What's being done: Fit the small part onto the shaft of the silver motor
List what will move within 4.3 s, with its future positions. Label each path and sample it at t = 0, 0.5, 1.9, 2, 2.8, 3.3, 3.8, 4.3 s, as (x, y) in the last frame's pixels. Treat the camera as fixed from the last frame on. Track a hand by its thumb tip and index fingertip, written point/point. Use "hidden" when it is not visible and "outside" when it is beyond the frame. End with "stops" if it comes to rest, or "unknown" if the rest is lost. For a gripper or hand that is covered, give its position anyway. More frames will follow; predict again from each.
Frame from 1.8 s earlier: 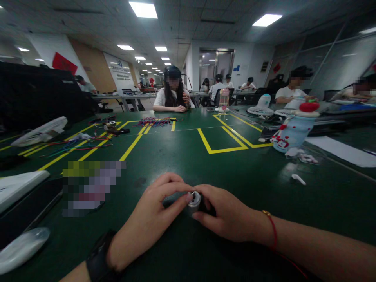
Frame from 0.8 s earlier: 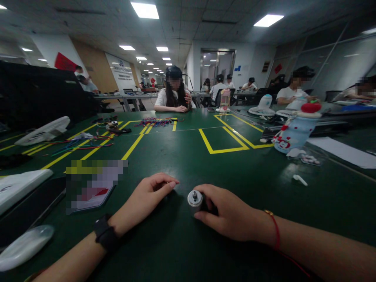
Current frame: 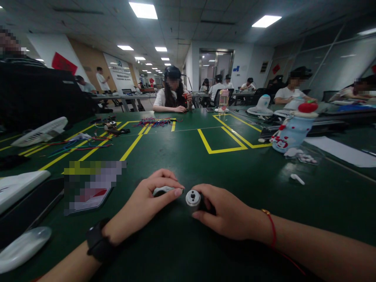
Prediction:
small metal pinion gear: (183, 189) (185, 207) (194, 191) stops
left hand: (183, 190)/(186, 191) (183, 208)/(188, 206) (191, 193)/(198, 189) (190, 193)/(197, 190) (193, 193)/(200, 193) (170, 175)/(174, 175) (168, 174)/(171, 175) (192, 197)/(199, 194)

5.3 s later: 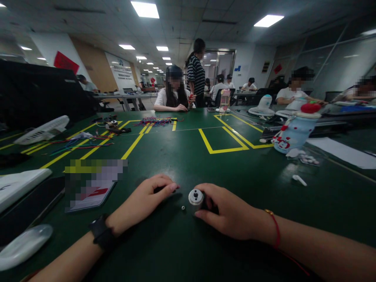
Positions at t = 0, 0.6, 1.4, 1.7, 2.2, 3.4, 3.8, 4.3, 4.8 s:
small metal pinion gear: (183, 208) (183, 208) (194, 194) stops
left hand: (177, 185)/(181, 192) (177, 219)/(182, 205) (191, 193)/(198, 191) (170, 176)/(173, 177) (182, 192)/(185, 174) (170, 184)/(176, 183) (180, 213)/(184, 203) (191, 194)/(199, 190) (175, 179)/(179, 179)

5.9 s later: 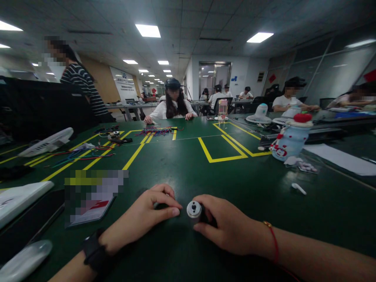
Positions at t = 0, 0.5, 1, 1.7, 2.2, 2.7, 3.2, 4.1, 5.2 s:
small metal pinion gear: (180, 210) (179, 219) (179, 219) (194, 203) (195, 204) (193, 206) (193, 206) (183, 218) (182, 220)
left hand: (181, 210)/(184, 211) (178, 209)/(183, 207) (181, 229)/(184, 218) (191, 204)/(203, 200) (193, 204)/(200, 205) (182, 197)/(192, 191) (171, 187)/(175, 187) (181, 220)/(187, 219) (182, 224)/(184, 219)

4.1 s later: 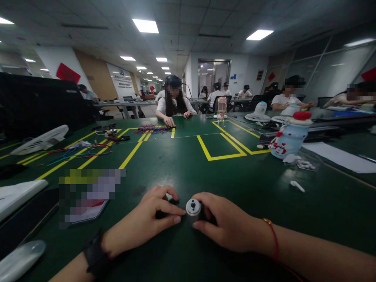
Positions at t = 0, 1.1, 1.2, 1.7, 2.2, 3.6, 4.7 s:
small metal pinion gear: (182, 216) (181, 218) (184, 212) (195, 203) (193, 203) (178, 225) (178, 199)
left hand: (180, 218)/(185, 217) (181, 222)/(183, 217) (183, 213)/(186, 214) (192, 205)/(202, 200) (176, 197)/(182, 198) (175, 219)/(179, 223) (176, 195)/(179, 195)
right hand: (198, 228)/(192, 211) (198, 227)/(192, 210) (198, 226)/(192, 210) (197, 226)/(191, 209) (198, 227)/(190, 207) (199, 225)/(189, 208) (197, 206)/(189, 193)

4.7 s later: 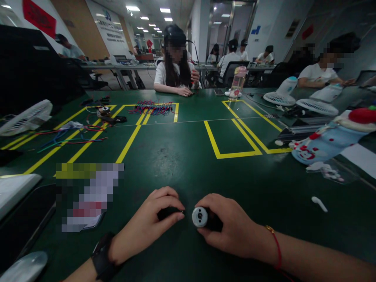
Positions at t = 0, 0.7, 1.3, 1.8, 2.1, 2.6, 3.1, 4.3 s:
small metal pinion gear: (183, 212) (199, 219) (201, 205) (199, 209) (186, 204) (185, 212) stops
left hand: (181, 213)/(185, 212) (193, 217)/(203, 218) (166, 180)/(170, 179) (198, 210)/(205, 207) (184, 203)/(189, 203) (178, 211)/(186, 198) (163, 193)/(170, 189) (178, 190)/(182, 186)
right hand: (205, 230)/(196, 214) (202, 231)/(197, 215) (207, 219)/(197, 201) (202, 222)/(199, 208) (203, 222)/(197, 206) (204, 222)/(197, 206) (207, 222)/(199, 207) (204, 224)/(197, 208)

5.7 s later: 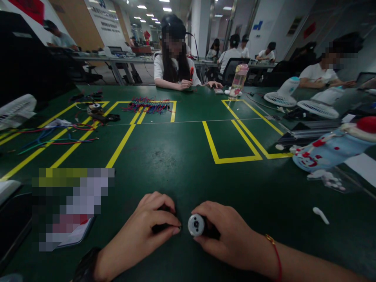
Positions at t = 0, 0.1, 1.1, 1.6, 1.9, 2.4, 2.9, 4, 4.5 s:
small metal pinion gear: (180, 227) (180, 227) (187, 216) (196, 222) (195, 225) (195, 225) (196, 224) (179, 227) (183, 217)
left hand: (177, 226)/(183, 228) (176, 228)/(182, 229) (183, 218)/(188, 216) (194, 223)/(202, 222) (190, 228)/(200, 212) (159, 190)/(164, 190) (192, 228)/(202, 225) (160, 199)/(167, 195) (181, 220)/(187, 219)

